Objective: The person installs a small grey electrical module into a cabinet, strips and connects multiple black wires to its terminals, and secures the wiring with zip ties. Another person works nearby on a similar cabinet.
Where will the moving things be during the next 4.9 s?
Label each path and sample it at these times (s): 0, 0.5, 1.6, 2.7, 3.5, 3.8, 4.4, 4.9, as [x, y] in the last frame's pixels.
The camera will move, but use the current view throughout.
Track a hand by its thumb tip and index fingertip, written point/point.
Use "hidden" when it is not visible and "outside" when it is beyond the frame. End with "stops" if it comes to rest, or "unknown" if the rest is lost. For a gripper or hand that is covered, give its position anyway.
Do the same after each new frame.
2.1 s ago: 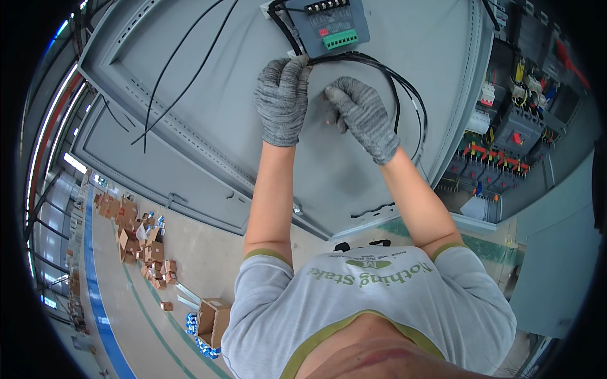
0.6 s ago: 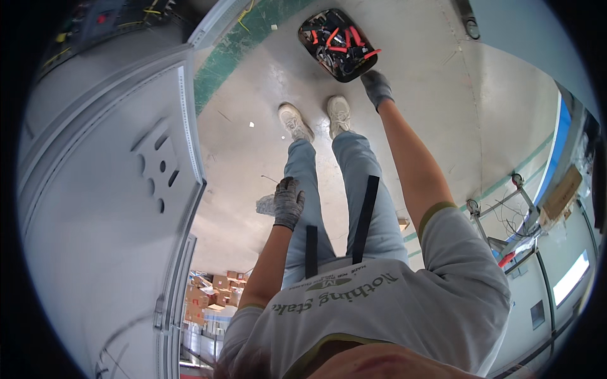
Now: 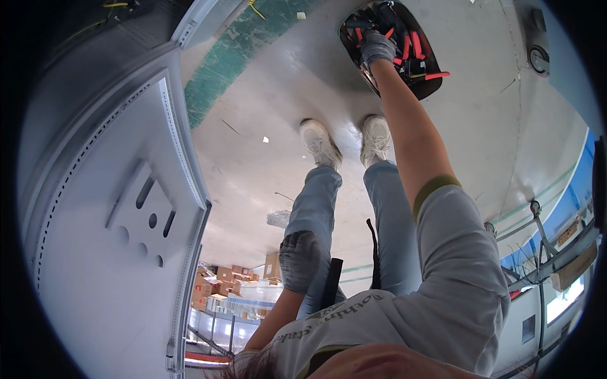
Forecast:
right hand: [362, 40]/[364, 33] [431, 56]/[433, 55] unknown

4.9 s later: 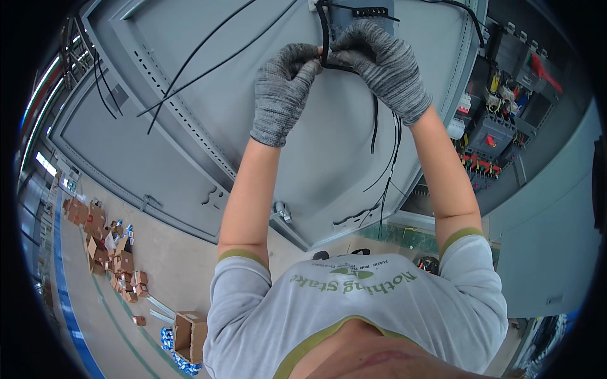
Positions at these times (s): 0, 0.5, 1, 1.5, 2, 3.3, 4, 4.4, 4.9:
bundle of black wires: [396, 128] [402, 143] [399, 140] [402, 147] [401, 143] [400, 163] [406, 139] [409, 145] [396, 84]
black zip tie: [324, 52] [325, 55] [325, 55] [324, 54] [325, 55] [315, 62] [342, 64] [329, 55] [324, 74]
left hand: [317, 63]/[319, 52] [314, 65]/[319, 55] [312, 61]/[318, 54] [314, 60]/[320, 54] [312, 60]/[317, 54] [305, 66]/[306, 62] [331, 68]/[323, 60] [321, 56]/[324, 40] [308, 42]/[326, 31]
right hand: [340, 55]/[342, 44] [343, 62]/[337, 53] [343, 64]/[337, 53] [342, 60]/[336, 53] [346, 62]/[336, 56] [333, 63]/[326, 53] [364, 69]/[357, 59] [359, 76]/[353, 66] [345, 66]/[329, 71]

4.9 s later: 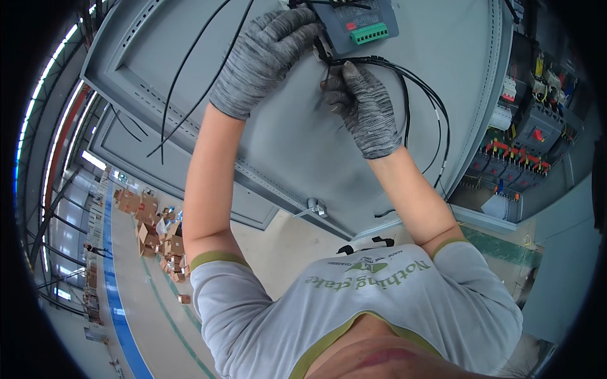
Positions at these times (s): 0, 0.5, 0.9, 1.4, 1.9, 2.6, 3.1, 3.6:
bundle of black wires: [413, 78] [427, 74] [410, 146] [433, 131] [432, 131] [437, 134] [444, 146] [455, 139]
black zip tie: [327, 76] [319, 92] [322, 60] [292, 82] [305, 62] [316, 70] [305, 80] [305, 80]
left hand: [302, 44]/[318, 28] [306, 60]/[319, 42] [316, 63]/[318, 46] [311, 66]/[305, 60] [300, 66]/[298, 68] [323, 59]/[319, 58] [329, 70]/[319, 61] [337, 67]/[323, 46]
right hand: [351, 63]/[336, 70] [348, 70]/[344, 55] [351, 69]/[337, 57] [357, 68]/[327, 56] [354, 69]/[329, 58] [352, 71]/[329, 62] [380, 64]/[365, 50] [391, 53]/[385, 45]

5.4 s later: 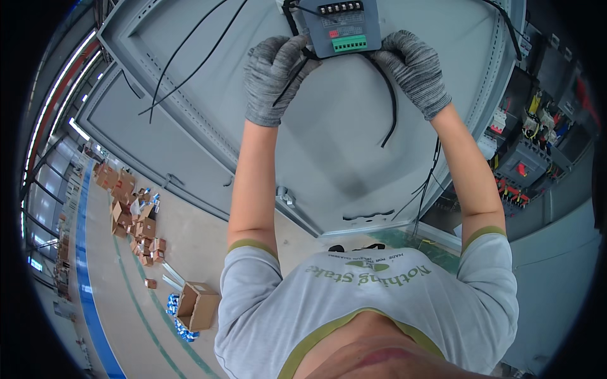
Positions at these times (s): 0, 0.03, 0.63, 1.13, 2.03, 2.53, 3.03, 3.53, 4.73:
bundle of black wires: [438, 144] [440, 145] [445, 135] [427, 115] [415, 132] [395, 96] [406, 111] [412, 136] [407, 137]
black spiral cable wrap: [392, 97] [392, 97] [392, 97] [389, 122] [381, 120] [427, 106] [422, 80] [369, 127] [365, 172]
left hand: [319, 63]/[307, 43] [319, 63]/[307, 42] [338, 96]/[325, 76] [362, 74]/[366, 69] [361, 80]/[358, 76] [357, 74]/[357, 68] [357, 71]/[361, 68] [360, 80]/[362, 67] [339, 79]/[347, 77]
right hand: [379, 55]/[383, 50] [379, 54]/[384, 50] [386, 50]/[390, 39] [392, 77]/[385, 69] [380, 77]/[370, 84] [391, 96]/[387, 69] [404, 76]/[401, 73] [375, 97]/[372, 92] [367, 68]/[366, 60]

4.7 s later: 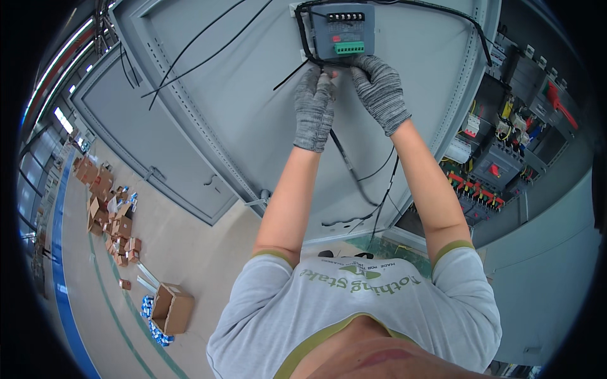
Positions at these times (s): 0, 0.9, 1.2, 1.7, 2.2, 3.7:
bundle of black wires: [384, 128] [358, 111] [353, 135] [364, 166] [374, 140] [380, 125]
black spiral cable wrap: [345, 159] [332, 121] [390, 127] [401, 94] [272, 140] [359, 127]
left hand: [327, 75]/[334, 75] [318, 85]/[319, 77] [321, 82]/[320, 73] [320, 78]/[318, 71] [326, 85]/[323, 78] [336, 75]/[337, 75]
right hand: [352, 67]/[351, 61] [334, 74]/[334, 71] [332, 68]/[333, 78] [334, 82]/[334, 72] [334, 78]/[329, 75] [346, 76]/[340, 68]

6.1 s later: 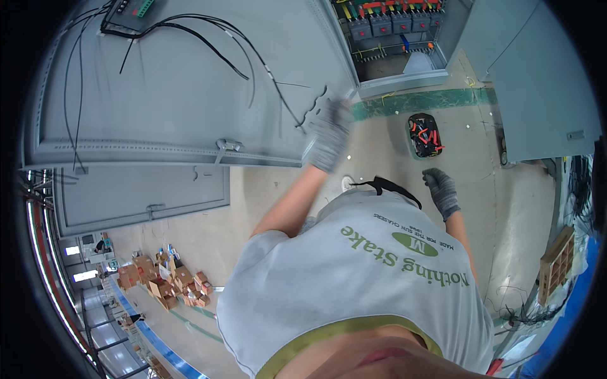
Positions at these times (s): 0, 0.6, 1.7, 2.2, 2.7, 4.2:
left hand: [345, 118]/[344, 106] [490, 242]/[491, 238] [560, 262]/[561, 259] [589, 202]/[588, 199] unknown
right hand: [429, 178]/[425, 174] [483, 233]/[482, 228] [565, 295]/[565, 291] unknown

